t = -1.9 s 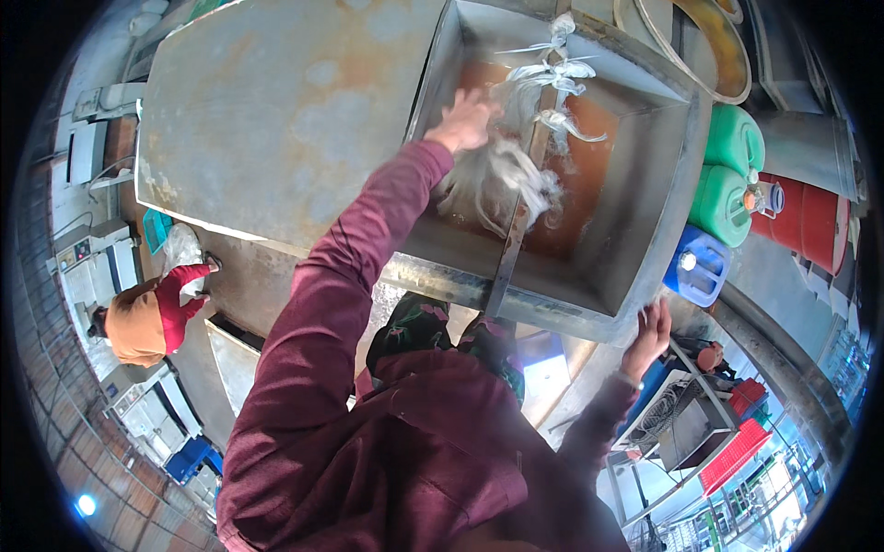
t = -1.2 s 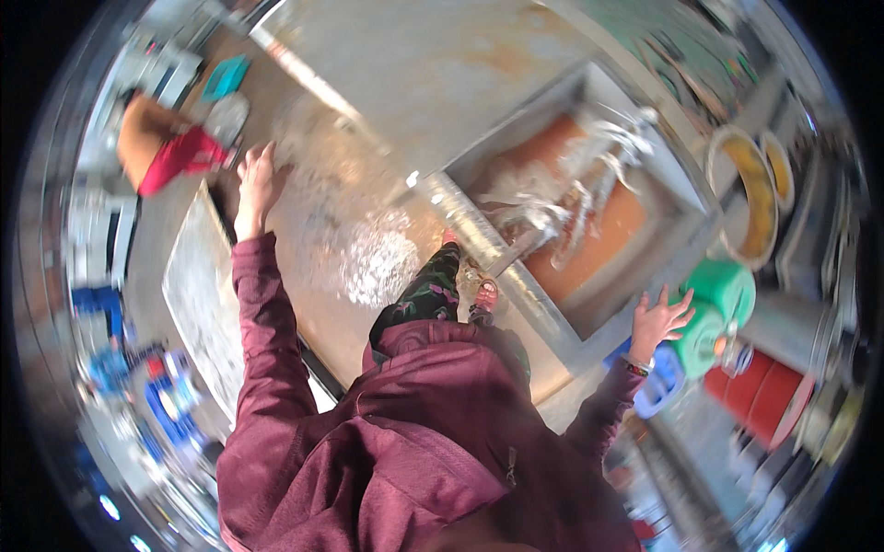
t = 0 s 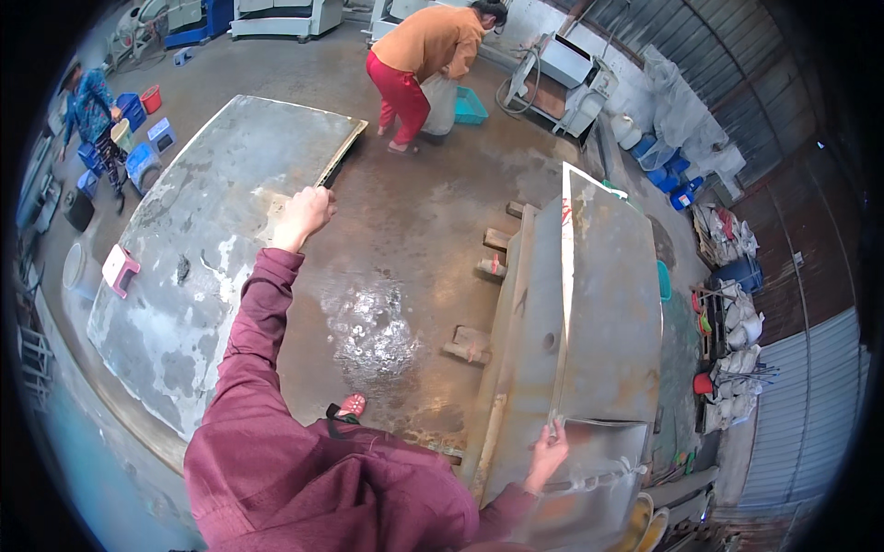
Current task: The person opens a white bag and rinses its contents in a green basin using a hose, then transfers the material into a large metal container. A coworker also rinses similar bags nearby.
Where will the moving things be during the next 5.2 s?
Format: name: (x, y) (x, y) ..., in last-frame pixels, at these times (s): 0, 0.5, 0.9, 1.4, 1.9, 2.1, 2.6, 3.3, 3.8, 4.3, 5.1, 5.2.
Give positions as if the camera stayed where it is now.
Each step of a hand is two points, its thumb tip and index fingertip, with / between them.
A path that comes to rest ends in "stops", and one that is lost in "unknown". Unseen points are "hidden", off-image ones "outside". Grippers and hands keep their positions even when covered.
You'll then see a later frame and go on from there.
white mesh bag with dark parts: (438, 106) (438, 106) (438, 106) (438, 106) (448, 347) (494, 418) outside (662, 535) (588, 523) (575, 510) (550, 497) (556, 500)
left hand: (329, 207)/(329, 197) (377, 153)/(379, 138) (422, 172)/(425, 157) (469, 173)/(422, 143) (435, 287)/(428, 300) (485, 348)/(465, 374) (749, 515)/(719, 533) (682, 528)/(679, 531) (589, 530)/(586, 527) (554, 476)/(551, 465) (564, 485)/(558, 480) (566, 488)/(560, 483)
right hand: (544, 430)/(556, 423) (564, 402)/(575, 390) (612, 339)/(626, 314) (557, 231)/(563, 231) (489, 306)/(492, 307) (531, 384)/(524, 385) outside outside (587, 541)/(583, 541) (541, 534)/(539, 531) (519, 473)/(519, 473) (525, 474)/(527, 477)

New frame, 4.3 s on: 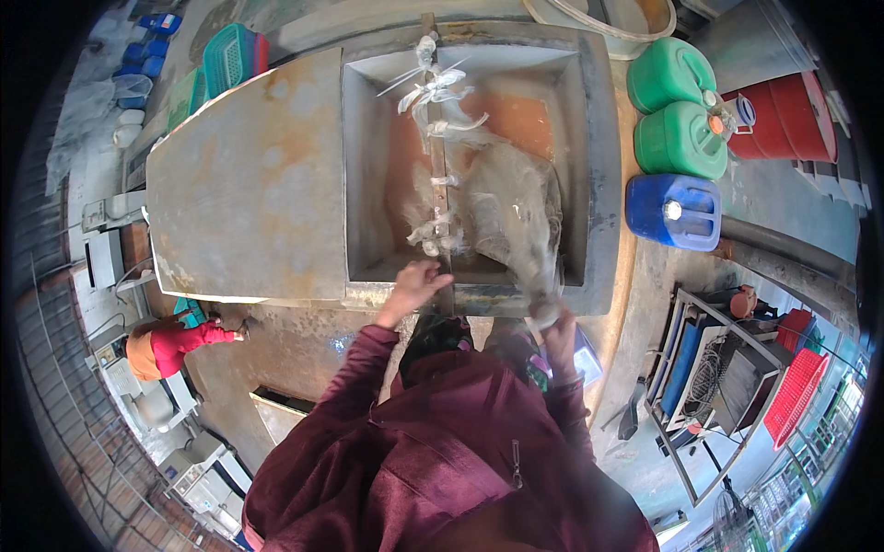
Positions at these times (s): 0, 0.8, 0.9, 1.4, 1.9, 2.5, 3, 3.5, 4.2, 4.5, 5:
rusty metal bar with white ties: (438, 159) (440, 195) (448, 196) (424, 174) (445, 168) stops
white mesh bag with dark parts: (511, 214) (500, 229) (504, 230) (500, 207) (470, 189) (525, 210) (515, 188) (489, 213) (489, 214) (509, 197) (501, 202)
left hand: (445, 270)/(431, 268) (461, 246)/(452, 259) (467, 239)/(458, 255) (434, 248)/(435, 249) (460, 248)/(458, 202) (500, 206)/(492, 183) (543, 189)/(542, 191) (490, 205)/(493, 198) (483, 186)/(480, 187) (510, 234)/(505, 234) (496, 238)/(501, 206)
right hand: (535, 316)/(535, 304) (438, 340)/(442, 333) (434, 344)/(441, 333) (454, 277)/(446, 263) (505, 216)/(495, 201) (490, 314)/(489, 298) (603, 360)/(606, 347) (584, 363)/(589, 349) (589, 382)/(591, 372) (592, 376)/(594, 364) (654, 358)/(660, 341)

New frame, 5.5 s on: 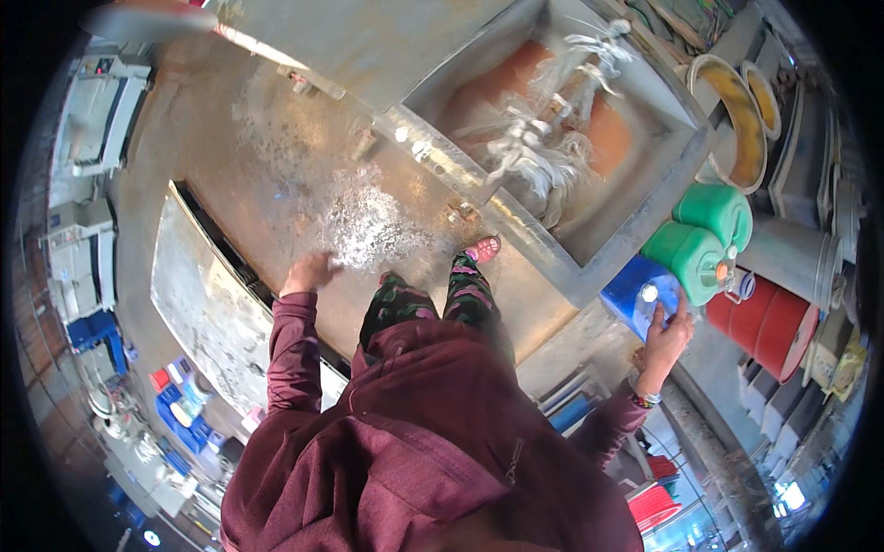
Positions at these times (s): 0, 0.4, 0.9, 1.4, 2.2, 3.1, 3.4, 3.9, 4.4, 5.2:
left hand: (338, 264)/(334, 247) (312, 369)/(284, 354) (241, 344)/(238, 335) (194, 316)/(193, 314) (102, 291)/(100, 280) (81, 280)/(78, 279) (79, 282)/(77, 281) (71, 298)/(69, 297) (79, 311)/(78, 311) (100, 358)/(102, 361)
right hand: (658, 307)/(678, 289) (526, 387)/(538, 359) (440, 283)/(446, 270) (357, 206)/(364, 203) (206, 119)/(210, 118) (87, 174)/(85, 179) (76, 220)/(74, 226) (121, 159)/(121, 156) (80, 227)/(80, 228) (103, 279)/(105, 275)

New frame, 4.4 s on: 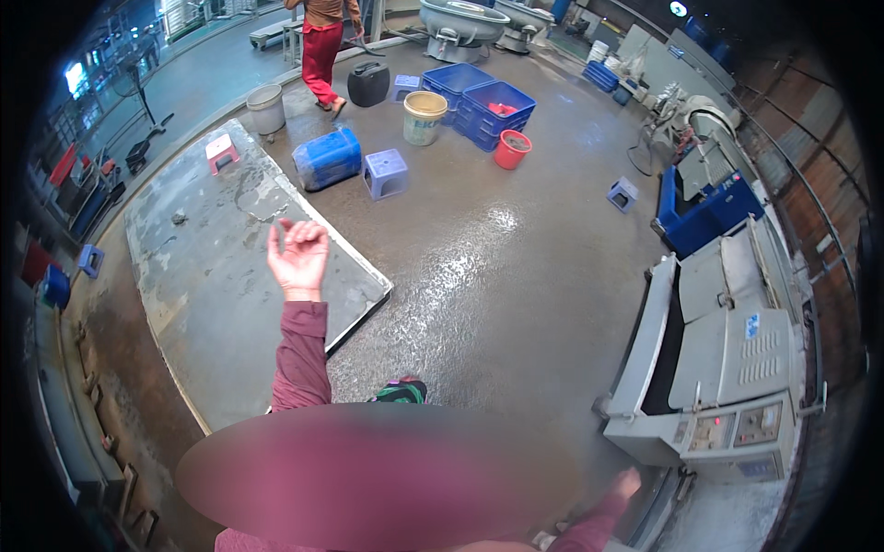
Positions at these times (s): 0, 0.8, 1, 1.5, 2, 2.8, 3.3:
left hand: (283, 226)/(291, 224) (497, 116)/(493, 112) (508, 98)/(502, 94) (549, 79)/(543, 77) (496, 90)/(493, 89) (409, 60)/(406, 59) (352, 41)/(344, 44)
right hand: (632, 476)/(632, 473) (585, 326)/(582, 335) (604, 219)/(602, 221) (611, 183)/(611, 186) (592, 145)/(594, 149) (509, 126)/(509, 128) (415, 68)/(416, 71)

